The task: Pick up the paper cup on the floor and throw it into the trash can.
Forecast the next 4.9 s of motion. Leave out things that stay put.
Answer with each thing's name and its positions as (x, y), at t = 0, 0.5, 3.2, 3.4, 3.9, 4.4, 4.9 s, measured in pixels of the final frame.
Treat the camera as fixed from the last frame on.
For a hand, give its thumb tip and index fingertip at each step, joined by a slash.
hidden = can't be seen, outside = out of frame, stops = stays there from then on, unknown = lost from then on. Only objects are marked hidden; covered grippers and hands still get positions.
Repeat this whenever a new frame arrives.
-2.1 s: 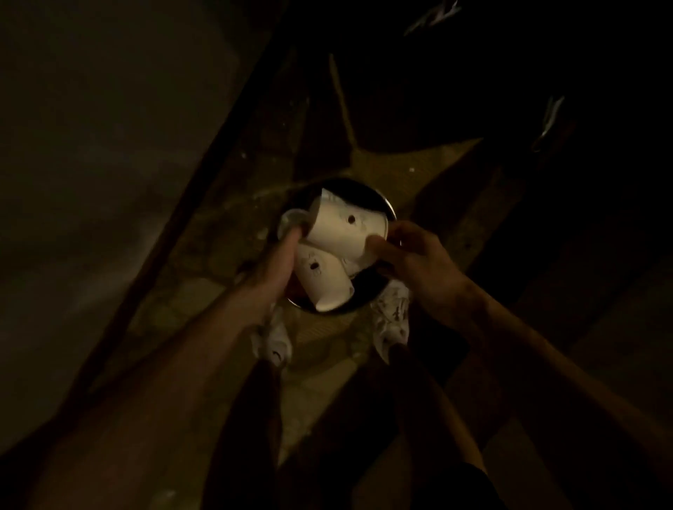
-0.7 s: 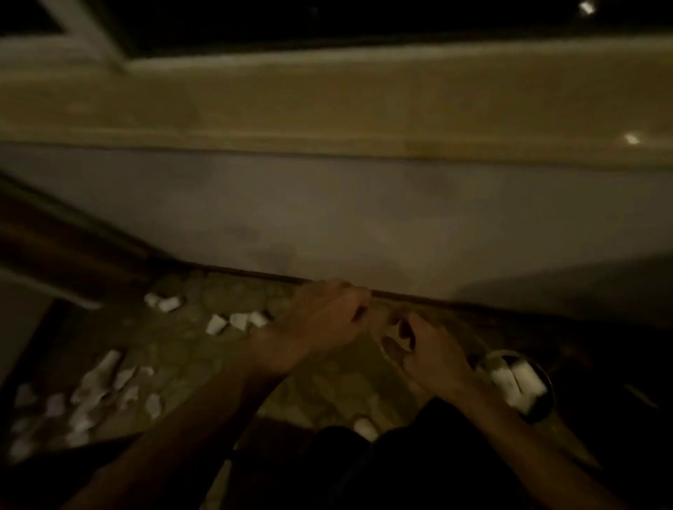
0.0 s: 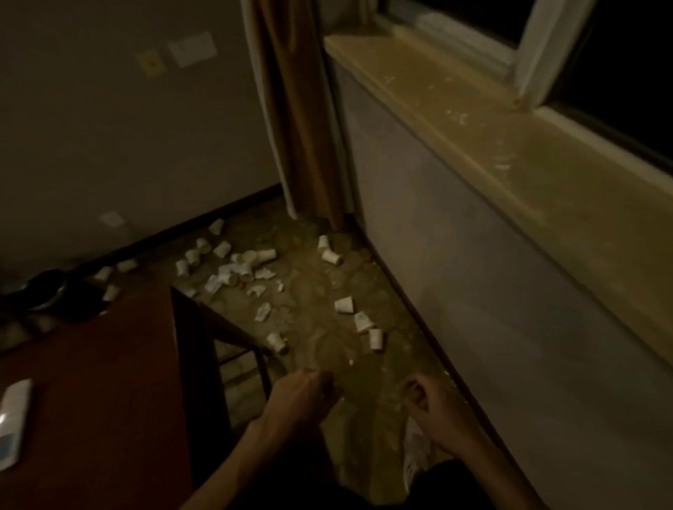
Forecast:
paper cup with smiley face: (344, 305) (344, 305) (330, 306) (336, 307) (305, 258) (247, 165) (283, 69)
paper cup with dense black lettering: (363, 322) (363, 322) (354, 296) (355, 300) (328, 257) (283, 165) (327, 102)
flattened smiley paper cup: (376, 340) (376, 340) (345, 308) (352, 313) (328, 270) (320, 223) (303, 119)
left hand: (340, 384)/(330, 388) (337, 340)/(328, 345) (328, 296)/(334, 303) (336, 294)/(340, 304) (309, 242)/(309, 252) (255, 148)/(252, 162) (278, 46)/(299, 60)
right hand: (403, 395)/(400, 387) (382, 339)/(384, 336) (346, 297)/(352, 303) (347, 300)/(352, 306) (327, 254)/(329, 262) (285, 163)/(285, 168) (326, 107)/(324, 108)

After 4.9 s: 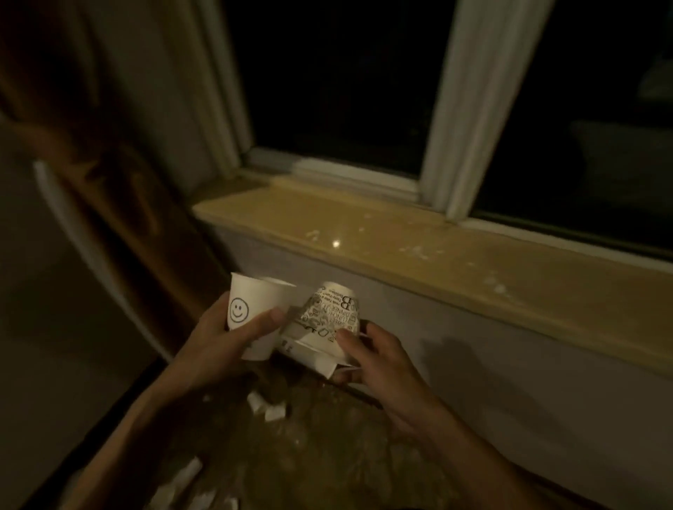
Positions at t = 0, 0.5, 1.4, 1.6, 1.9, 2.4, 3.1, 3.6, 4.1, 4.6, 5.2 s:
paper cup with smiley face: (258, 314) outside outside outside outside outside outside outside hidden hidden hidden
paper cup with dense black lettering: (327, 320) outside outside outside outside outside outside outside hidden hidden hidden
flattened smiley paper cup: (308, 358) outside outside outside outside outside outside hidden hidden hidden hidden
left hand: (285, 316)/(272, 292) outside outside outside outside outside outside outside outside outside outside
right hand: (339, 332)/(329, 330) outside outside outside outside outside outside outside outside outside outside

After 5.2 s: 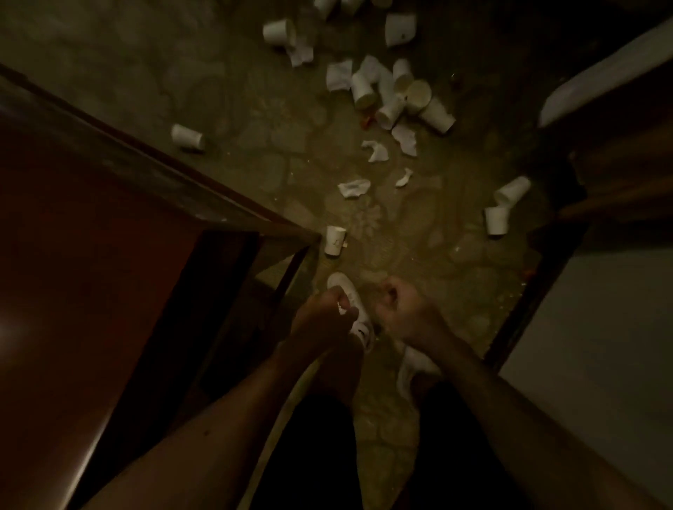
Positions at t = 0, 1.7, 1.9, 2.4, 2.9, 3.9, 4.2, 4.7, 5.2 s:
paper cup with line drawing: (334, 241) (403, 186) (419, 185) (426, 169) (429, 163) (417, 152) (409, 149) (410, 135) (409, 111)
bunch of crumpled white tissues: (354, 188) (354, 188) (359, 186) (404, 170) (407, 186) (378, 151) (376, 150) (376, 120) (386, 79)
left hand: (356, 305)/(346, 303) (393, 194)/(380, 181) (375, 191)/(360, 177) (409, 171)/(407, 166) (408, 183)/(406, 181) (387, 146)/(379, 146) (387, 155)/(375, 142) (381, 112)/(376, 119) (391, 85)/(387, 51)
right hand: (373, 300)/(375, 285) (390, 179)/(394, 180) (407, 177)/(411, 177) (419, 161)/(419, 162) (423, 155)/(424, 155) (408, 143)/(413, 141) (400, 141)/(405, 139) (403, 129)/(404, 125) (405, 105)/(402, 99)

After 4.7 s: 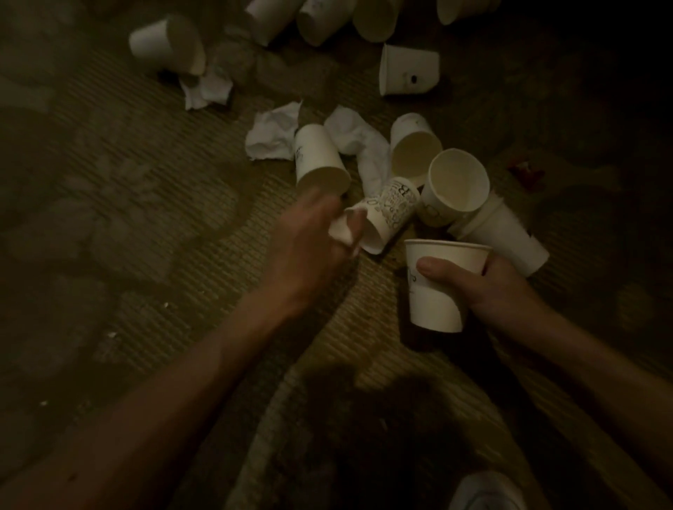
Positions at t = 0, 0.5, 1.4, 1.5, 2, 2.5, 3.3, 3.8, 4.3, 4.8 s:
paper cup with line drawing: (443, 284) (447, 215) (406, 186) (399, 192) (398, 192) hidden hidden hidden hidden hidden
bunch of crumpled white tissues: (343, 228) (379, 145) (300, 131) (286, 138) (287, 141) hidden hidden hidden hidden hidden
left hand: (359, 209)/(345, 224) (390, 158)/(383, 92) (293, 86)/(272, 90) (280, 117)/(262, 130) (281, 143)/(273, 139) outside unknown
right hand: (425, 264)/(421, 250) (436, 193)/(423, 179) (394, 163)/(385, 162) (385, 169)/(374, 169) (388, 168)/(370, 174) unknown

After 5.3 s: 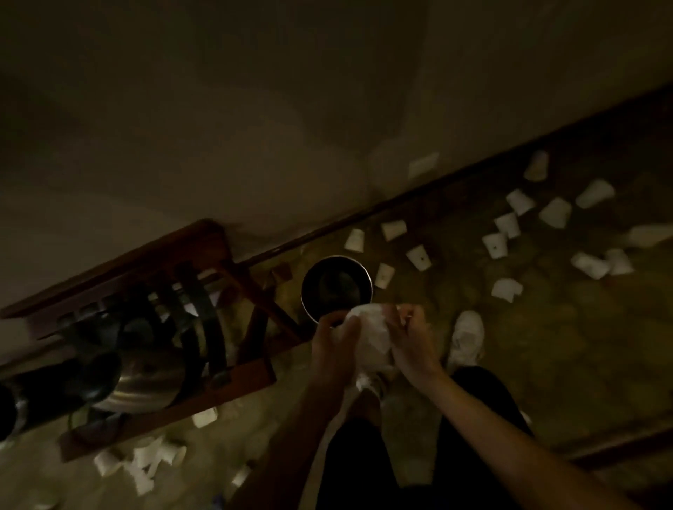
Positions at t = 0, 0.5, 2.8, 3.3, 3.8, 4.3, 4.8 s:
paper cup with line drawing: (373, 324) (351, 310) hidden hidden hidden (339, 276) (339, 276)
bunch of crumpled white tissues: (368, 349) (336, 323) hidden hidden hidden (336, 299) (336, 299)
plain white paper cup: (399, 314) (399, 314) (456, 370) (449, 370) (442, 371) (413, 330) (366, 319)
paper cup with black lettering: (514, 425) (514, 425) (514, 425) (498, 402) (481, 379) (447, 304) (357, 293)
left hand: (356, 319)/(353, 318) (345, 292)/(341, 293) (476, 370)/(466, 357) unknown
right hand: (381, 304)/(392, 319) (357, 304)/(358, 305) (492, 404)/(494, 404) unknown

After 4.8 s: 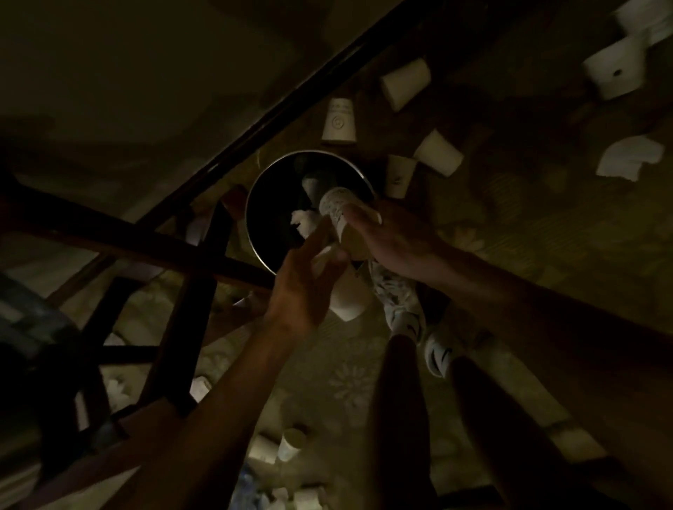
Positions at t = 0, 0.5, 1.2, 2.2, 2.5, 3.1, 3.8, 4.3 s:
plain white paper cup: (372, 260) (318, 249) (313, 214) (313, 214) (313, 214) (313, 214) (313, 214) hidden
paper cup with black lettering: (348, 219) (337, 226) (337, 194) (337, 194) (337, 194) (337, 194) (337, 194) hidden
paper cup with small cartoon: (399, 176) (399, 176) (399, 176) (416, 149) (414, 118) (405, 98) outside (285, 223)
white paper cup: (439, 154) (439, 154) (439, 154) (449, 137) (455, 111) (441, 92) (416, 57) hidden
paper cup with koala face: (406, 83) (406, 83) (406, 83) (406, 83) (406, 83) (441, 67) outside (310, 201)
right hand: (347, 204)/(354, 203) (341, 240)/(359, 205) (463, 170)/(466, 167) (437, 143)/(446, 116) (441, 114)/(450, 108) (434, 71)/(425, 70) outside (333, 202)/(322, 188)

